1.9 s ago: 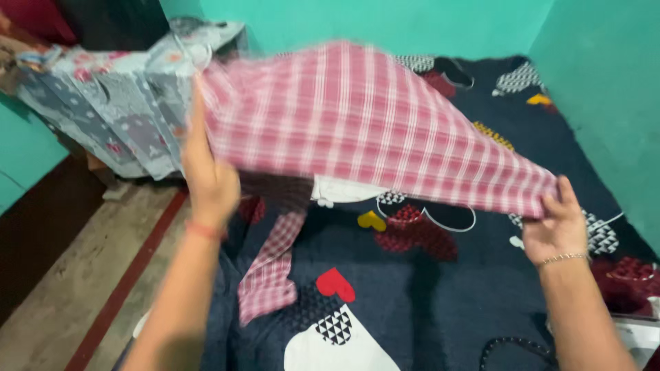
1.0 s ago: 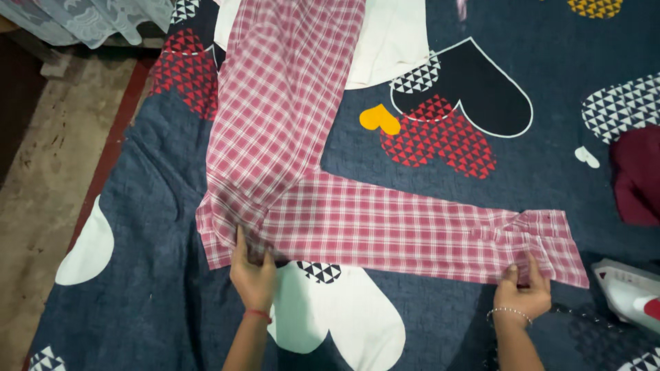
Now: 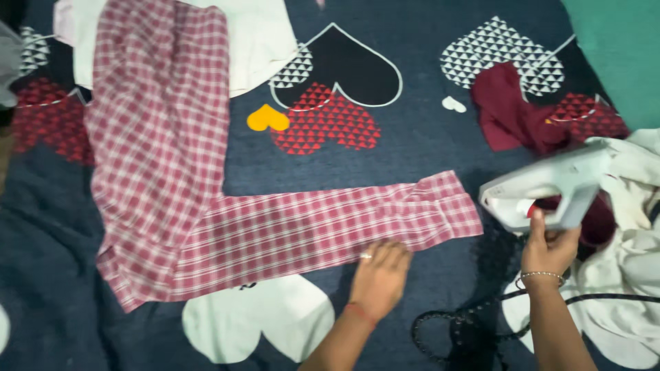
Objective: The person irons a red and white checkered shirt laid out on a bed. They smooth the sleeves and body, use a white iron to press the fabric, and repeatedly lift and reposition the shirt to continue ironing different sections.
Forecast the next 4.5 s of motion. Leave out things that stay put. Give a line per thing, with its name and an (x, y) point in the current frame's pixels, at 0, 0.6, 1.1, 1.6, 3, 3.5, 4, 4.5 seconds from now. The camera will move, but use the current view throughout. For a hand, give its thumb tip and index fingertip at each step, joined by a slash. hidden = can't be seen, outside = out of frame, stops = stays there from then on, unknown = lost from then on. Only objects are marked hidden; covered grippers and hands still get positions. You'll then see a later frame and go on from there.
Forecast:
red and white checkered shirt: (186, 185) (186, 185) (186, 185) (186, 185) (186, 185) (209, 205) (209, 197) (200, 184)
white corded iron: (543, 193) (502, 238) (478, 204) (456, 184) (324, 265) (277, 242) (235, 241) (213, 252)
left hand: (402, 267)/(408, 251) (440, 250)/(439, 218) (325, 259)/(306, 228) (327, 259)/(304, 228) (197, 268)/(170, 257) (160, 285)/(163, 284) (186, 288)/(167, 276) (197, 288)/(200, 275)
right hand: (538, 213)/(556, 214) (515, 232)/(535, 247) (482, 184)/(502, 196) (460, 157)/(480, 169) (321, 254)/(349, 246) (273, 228)/(299, 227) (230, 226)/(258, 223) (207, 237)/(235, 236)

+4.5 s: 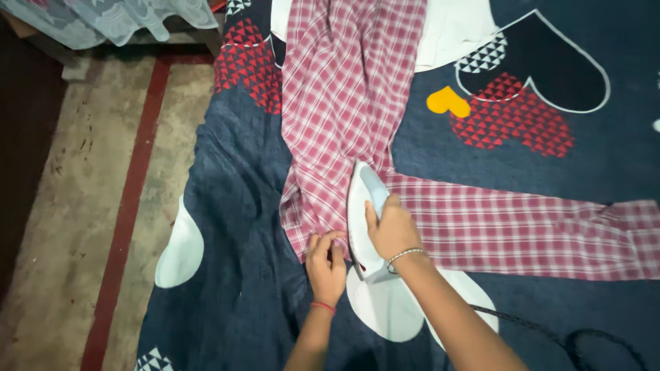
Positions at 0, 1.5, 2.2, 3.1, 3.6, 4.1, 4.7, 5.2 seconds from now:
red and white checkered shirt: (345, 144) (338, 146) (338, 146) (338, 146) (345, 149) (455, 109) (545, 133) (582, 188)
white corded iron: (369, 220) outside outside outside stops
left hand: (336, 246)/(342, 236) (535, 303)/(521, 276) (543, 300)/(529, 272) (431, 282)/(422, 253) (356, 258)/(361, 243) outside unknown
right hand: (367, 203)/(388, 209) outside outside (588, 305)/outside (583, 254)/(583, 242) outside outside unknown

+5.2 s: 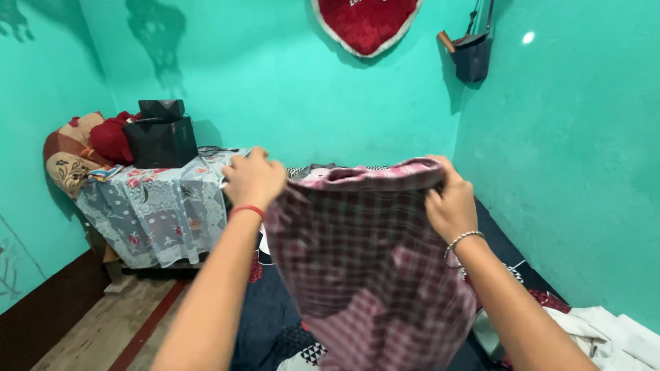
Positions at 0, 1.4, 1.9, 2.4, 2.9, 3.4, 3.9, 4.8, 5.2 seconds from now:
red and white checkered shirt: (366, 263) (427, 309) (396, 302) (349, 287) (350, 336) (318, 229) (310, 242) (295, 287) (292, 281)
left hand: (275, 163)/(266, 155) (420, 247)/(423, 231) (355, 200)/(360, 193) (305, 208)/(311, 192) (304, 296)/(299, 297) (255, 148)/(261, 145) (260, 238)/(260, 217) (264, 309)/(259, 299) (292, 307)/(289, 296)
right hand: (432, 187)/(426, 161) (429, 226)/(431, 220) (454, 273)/(458, 267) (529, 272)/(524, 251) (531, 266)/(532, 261) (439, 249)/(435, 242) (451, 261)/(444, 245) (443, 337)/(449, 331) (483, 351)/(497, 356)

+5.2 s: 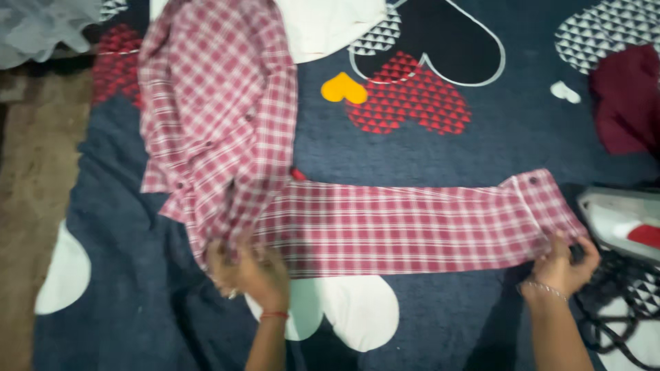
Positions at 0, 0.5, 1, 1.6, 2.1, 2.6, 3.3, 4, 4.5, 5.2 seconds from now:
red and white checkered shirt: (253, 175) (261, 163) (261, 163) (261, 163) (261, 163) (261, 163) (261, 163) (251, 172) (246, 173) (254, 170)
white corded iron: (624, 225) (624, 225) (622, 227) (565, 212) (509, 179) (439, 197) (384, 190) (309, 227) (277, 205) (294, 276)
left hand: (264, 246)/(253, 230) (514, 235)/(513, 205) (538, 250)/(534, 212) (357, 235)/(336, 202) (361, 241)/(339, 207) (357, 241)/(334, 208) (261, 253)/(243, 229) (205, 263)/(199, 250) (223, 269)/(221, 251) (266, 247)/(271, 219)
right hand: (556, 236)/(574, 241) (618, 251)/outside (633, 263)/(636, 260) (573, 200)/(583, 225) (513, 168)/(514, 181) (440, 188)/(448, 198) (382, 179)/(393, 187) (303, 220)/(323, 229) (268, 191)/(290, 202) (286, 277)/(312, 270)

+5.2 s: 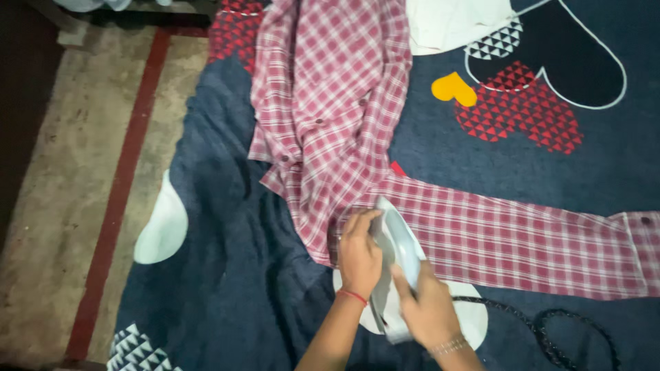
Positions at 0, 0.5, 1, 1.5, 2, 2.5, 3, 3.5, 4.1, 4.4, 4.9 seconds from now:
white corded iron: (397, 268) (465, 240) (534, 214) (631, 245) outside outside outside outside outside outside outside
left hand: (368, 234)/(376, 206) (402, 242)/(386, 203) (398, 242)/(381, 202) (400, 247)/(386, 204) (412, 238)/(402, 199) (627, 274)/(598, 225) (622, 275)/(591, 227) (621, 275)/(593, 228) (624, 273)/(600, 226) (629, 272)/(604, 227) (505, 292)/(502, 246)
right hand: (393, 268)/(411, 264) (469, 233)/(488, 239) (539, 205)/(556, 220) (643, 242)/outside outside outside outside outside outside outside (579, 291)/(589, 245)

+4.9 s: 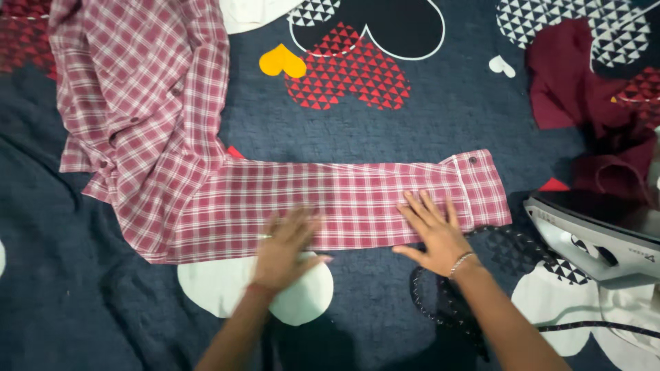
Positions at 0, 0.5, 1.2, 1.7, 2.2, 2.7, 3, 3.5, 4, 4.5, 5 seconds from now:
red and white checkered shirt: (186, 155) (202, 134) outside hidden (167, 264) (149, 205) (153, 188) (187, 190) (161, 178) stops
white corded iron: (598, 237) (598, 237) (598, 237) (598, 237) (598, 237) (598, 237) (598, 237) (598, 237) (598, 237) (598, 237) (564, 210)
left hand: (327, 260)/(320, 217) (106, 218)/(101, 188) unknown
right hand: (397, 248)/(401, 203) (494, 159)/(482, 120) unknown

